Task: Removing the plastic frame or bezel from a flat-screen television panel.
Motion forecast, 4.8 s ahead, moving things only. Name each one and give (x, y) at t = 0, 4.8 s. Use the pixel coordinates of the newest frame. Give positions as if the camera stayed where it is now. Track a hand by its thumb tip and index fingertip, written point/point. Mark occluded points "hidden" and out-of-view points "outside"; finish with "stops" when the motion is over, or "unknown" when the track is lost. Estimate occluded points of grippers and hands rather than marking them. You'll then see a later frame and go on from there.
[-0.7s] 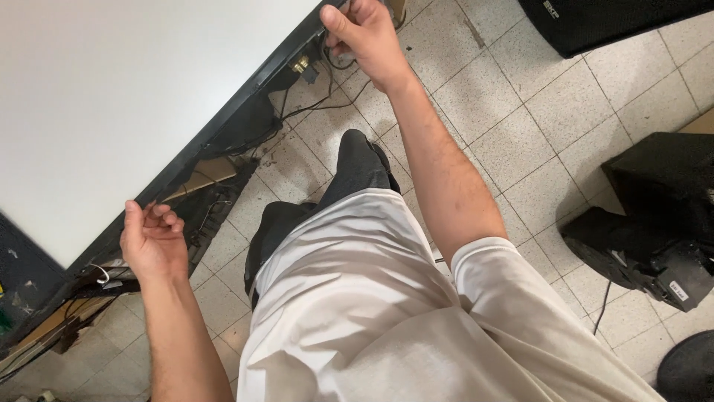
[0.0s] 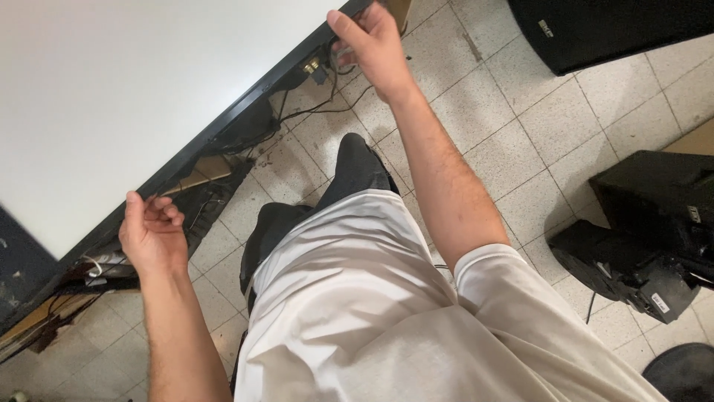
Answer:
flat-screen TV panel with black bezel: (128, 78) (164, 16)
right hand: (331, 18)/(341, 19) outside

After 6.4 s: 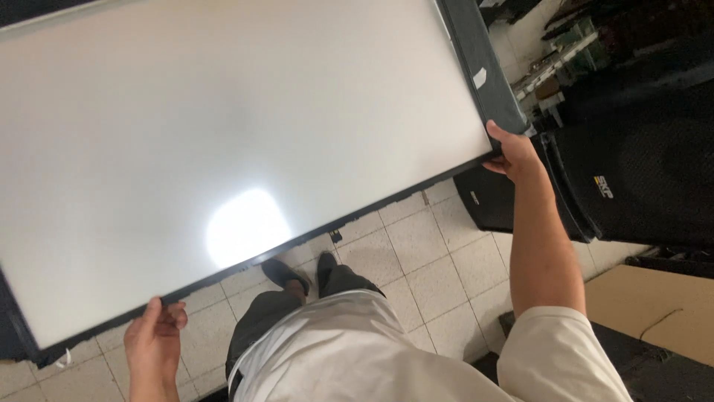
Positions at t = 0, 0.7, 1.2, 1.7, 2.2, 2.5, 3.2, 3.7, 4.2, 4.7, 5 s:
flat-screen TV panel with black bezel: (234, 140) (282, 89) (382, 18) (406, 13) (402, 23) (389, 19) (412, 10) (415, 13) (375, 18) (354, 38) (356, 29)
left hand: (155, 301)/(168, 313) (365, 159)/(360, 165) outside outside outside outside (460, 38)/(447, 27) (453, 34)/(450, 3) (477, 59)/(456, 37) outside outside
right hand: (488, 123)/(491, 138) (479, 92)/(477, 111) (477, 98)/(487, 117) (476, 100)/(482, 117) (478, 102)/(481, 119) (478, 100)/(473, 117) (478, 97)/(480, 115) (476, 98)/(489, 117) outside outside outside

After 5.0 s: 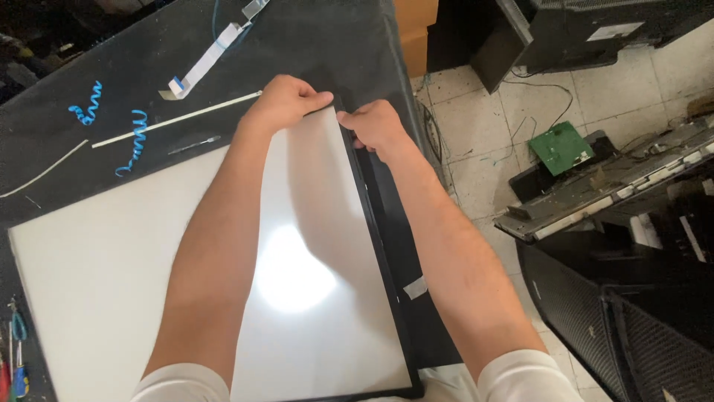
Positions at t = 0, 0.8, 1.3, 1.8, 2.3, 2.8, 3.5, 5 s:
flat-screen TV panel with black bezel: (218, 279) (200, 277) (203, 281) (183, 288) (211, 303) (160, 312) (103, 324) (117, 318)
left hand: (331, 95)/(316, 112) (316, 97)/(297, 113) (293, 107)/(274, 119) (71, 358)/(75, 356) outside outside (64, 292)/(91, 293) (74, 295)/(97, 295)
right hand: (339, 114)/(365, 126) (348, 155)/(356, 162) (385, 290)/(398, 291) (414, 349)/(430, 370) (478, 298)/(495, 334) (264, 307)/(268, 299) (2, 244)/(20, 217) (50, 213)/(60, 208)

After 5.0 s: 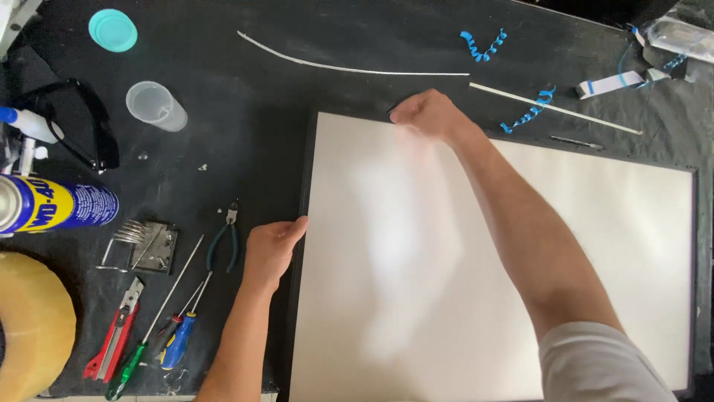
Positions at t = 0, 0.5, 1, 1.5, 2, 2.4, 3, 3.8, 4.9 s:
flat-screen TV panel with black bezel: (496, 274) (484, 272) (469, 265) (449, 256) (467, 266) (480, 265) (477, 263) (468, 260) (494, 259)
left hand: (302, 223)/(298, 233) (295, 219)/(288, 229) (280, 215)/(275, 219) (253, 209)/(247, 217) (426, 116)/(407, 105) (483, 129)/(474, 128) (485, 127)/(476, 130) (378, 102)/(350, 115) (303, 309)/(269, 296)
right hand: (390, 119)/(390, 117) (442, 134)/(455, 122) (491, 144)/(510, 124) (547, 152)/(556, 136) (588, 147)/(582, 146) (584, 143)/(577, 143) (556, 140)/(554, 145) (663, 168)/(662, 157) (651, 285)/(654, 301)

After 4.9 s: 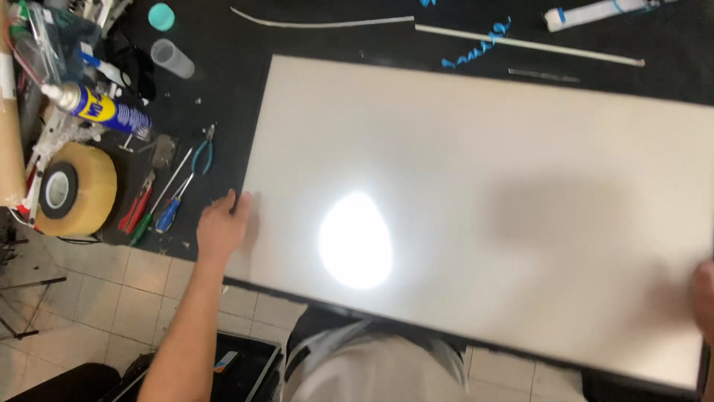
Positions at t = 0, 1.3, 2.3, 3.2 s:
flat-screen TV panel with black bezel: (474, 212) (446, 191) stops
left hand: (246, 199)/(233, 195) (202, 275)/(207, 276) (284, 338)/(281, 340) (289, 343)/(286, 345)
right hand: (704, 268)/(705, 289) (456, 352)/(462, 352) (449, 343)/(458, 339) (462, 348)/(456, 344)

